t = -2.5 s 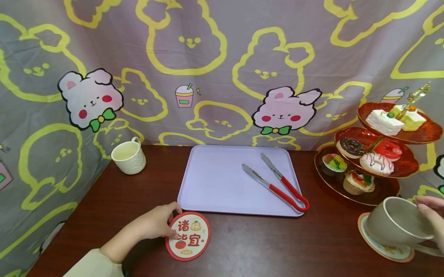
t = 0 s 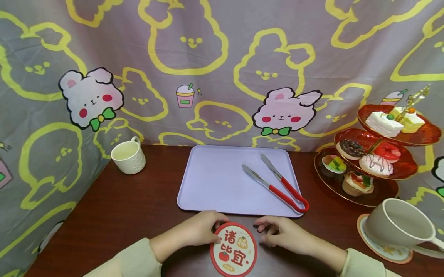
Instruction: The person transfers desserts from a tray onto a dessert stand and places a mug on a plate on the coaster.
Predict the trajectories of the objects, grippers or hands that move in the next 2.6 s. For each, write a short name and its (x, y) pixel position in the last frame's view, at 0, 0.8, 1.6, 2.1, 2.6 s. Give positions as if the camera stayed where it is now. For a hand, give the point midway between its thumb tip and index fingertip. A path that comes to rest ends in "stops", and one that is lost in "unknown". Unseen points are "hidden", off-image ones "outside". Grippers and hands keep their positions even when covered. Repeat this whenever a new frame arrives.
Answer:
round red-rimmed coaster with Chinese characters: (234, 250) (242, 253) (256, 254) (269, 253) (280, 253)
left hand: (225, 233) (235, 233) (232, 230) (220, 211) (203, 197)
right hand: (256, 232) (251, 236) (265, 241) (278, 239) (290, 240)

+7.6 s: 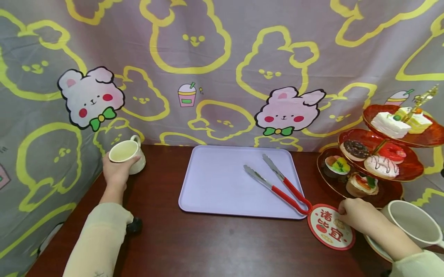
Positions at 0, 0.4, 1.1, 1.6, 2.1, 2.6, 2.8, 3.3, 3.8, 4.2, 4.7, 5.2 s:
cream embossed mug: (128, 156) (142, 153) (172, 156) (186, 162) (200, 176) (212, 185) (215, 189) (222, 196) (229, 201) (234, 203) (243, 205) (256, 203)
left hand: (123, 153) (139, 150) (169, 153) (184, 160) (198, 173) (212, 182) (214, 185) (220, 191) (228, 197) (233, 199) (241, 201) (243, 195)
right hand: (339, 217) (335, 218) (329, 209) (322, 196) (306, 192) (284, 188) (276, 185) (263, 185) (256, 202) (263, 207) (273, 209) (285, 209)

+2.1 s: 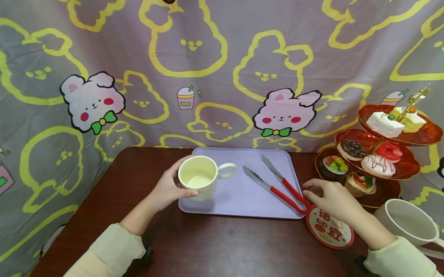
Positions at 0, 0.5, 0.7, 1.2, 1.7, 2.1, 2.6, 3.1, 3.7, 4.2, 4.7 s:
cream embossed mug: (198, 177) (211, 185) (213, 189) (220, 196) (227, 201) (232, 203) (241, 205) (254, 203) (265, 200) (278, 199) (298, 197)
left hand: (196, 174) (210, 182) (212, 185) (218, 191) (226, 196) (231, 198) (239, 201) (241, 194) (231, 189) (224, 187) (213, 186)
right hand: (303, 192) (282, 188) (274, 185) (261, 184) (253, 201) (260, 207) (270, 208) (282, 208) (295, 207) (309, 208) (334, 207)

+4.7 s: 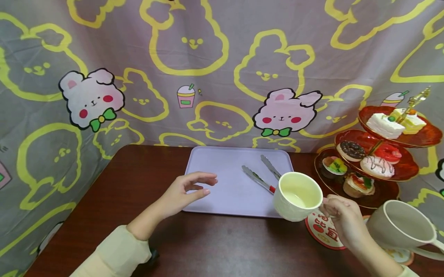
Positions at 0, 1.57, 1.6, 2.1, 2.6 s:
cream embossed mug: (297, 197) (332, 208) (332, 208) (334, 215) hidden
left hand: (213, 185) (194, 183) stops

